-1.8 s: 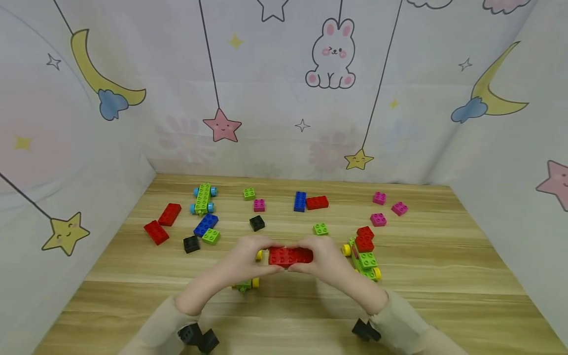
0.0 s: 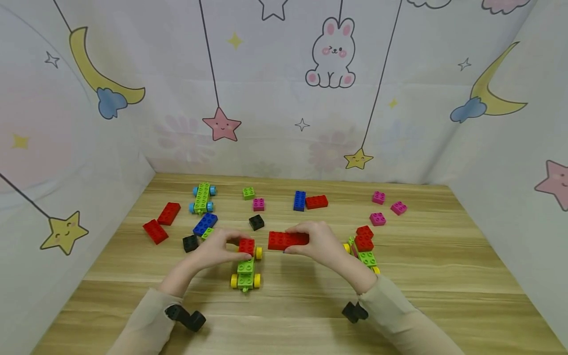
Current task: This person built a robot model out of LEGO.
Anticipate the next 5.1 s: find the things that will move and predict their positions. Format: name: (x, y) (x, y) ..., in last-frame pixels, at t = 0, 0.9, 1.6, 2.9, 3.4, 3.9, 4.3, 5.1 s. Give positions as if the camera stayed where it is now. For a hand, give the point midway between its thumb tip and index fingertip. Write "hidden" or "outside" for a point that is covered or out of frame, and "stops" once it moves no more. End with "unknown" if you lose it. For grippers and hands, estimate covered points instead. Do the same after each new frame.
green brick car with yellow wheels: (246, 268) (274, 275) stops
left hand: (249, 247) (276, 257) (279, 256) (277, 247) stops

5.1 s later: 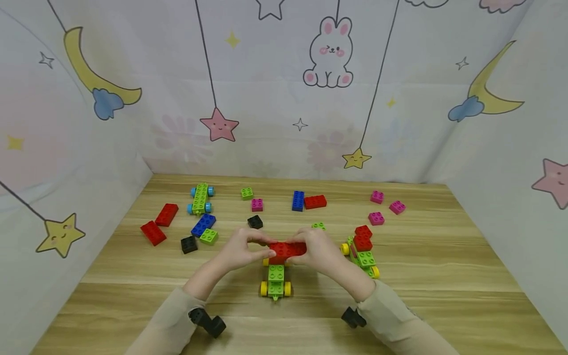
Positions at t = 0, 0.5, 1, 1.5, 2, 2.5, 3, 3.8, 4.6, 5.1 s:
green brick car with yellow wheels: (363, 258) (363, 258) (363, 258) (363, 258) (363, 258) (364, 259) (363, 259) (334, 268) (326, 269) (326, 269)
left hand: (273, 246) (274, 246) (276, 240) (293, 238) (308, 245) (312, 249) (310, 251) (311, 245) stops
right hand: (281, 250) (282, 249) (293, 239) (324, 226) (350, 229) (355, 239) (354, 240) (327, 248) (318, 250) (318, 251)

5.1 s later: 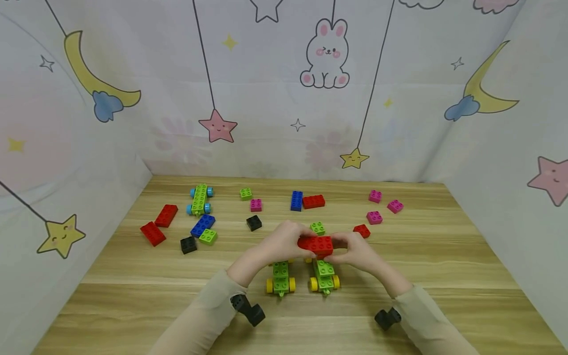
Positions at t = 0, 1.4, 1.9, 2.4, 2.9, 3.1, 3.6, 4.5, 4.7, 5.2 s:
left hand: (312, 246) (312, 247) (311, 247) (311, 248) (307, 242) (297, 234) (249, 217) (191, 231) (191, 236) (191, 242)
right hand: (316, 250) (316, 242) (316, 243) (317, 243) (315, 243) (313, 242) (301, 245) stops

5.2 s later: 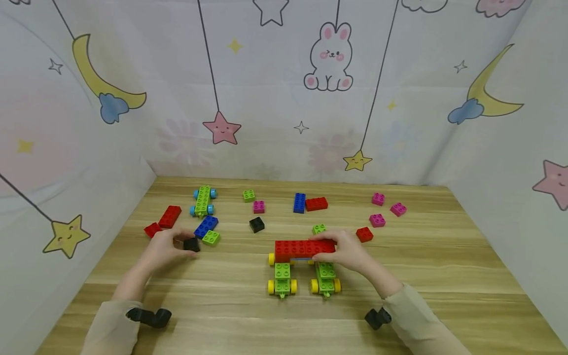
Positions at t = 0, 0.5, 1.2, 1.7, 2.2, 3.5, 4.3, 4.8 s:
small black square brick: (192, 245) (191, 246) (216, 230) (254, 232) (268, 239) (274, 243) stops
left hand: (194, 243) (194, 244) (218, 228) (254, 229) (270, 239) (274, 243) stops

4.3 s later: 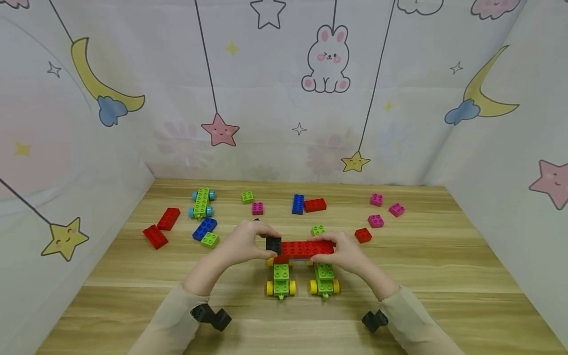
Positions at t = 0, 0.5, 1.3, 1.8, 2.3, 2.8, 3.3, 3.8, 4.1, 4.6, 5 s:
small black square brick: (257, 220) (257, 220) (257, 220) (257, 220) (256, 225) (255, 225) (255, 224) (261, 213) (271, 211) (292, 218) (306, 230)
left hand: (275, 244) (275, 244) (263, 223) (255, 219) (256, 221) (255, 223) (254, 222) (261, 213) (271, 210) (289, 217) (303, 228)
right hand: (304, 248) (303, 248) (303, 248) (303, 247) (303, 247) (303, 248) (303, 248) (303, 245) (305, 237) (306, 224) (305, 228)

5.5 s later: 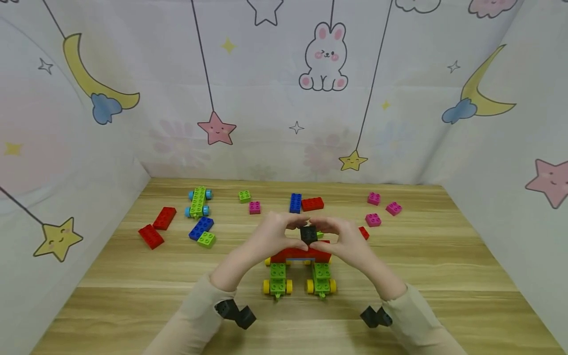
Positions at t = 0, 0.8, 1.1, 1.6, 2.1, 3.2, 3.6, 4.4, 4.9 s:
small black square brick: (309, 234) (333, 237) (334, 240) stops
left hand: (305, 233) (313, 239) (314, 244) (312, 248) stops
right hand: (305, 232) (326, 235) (328, 238) (326, 241) (326, 242) (325, 242) (326, 242) (325, 243) (320, 243)

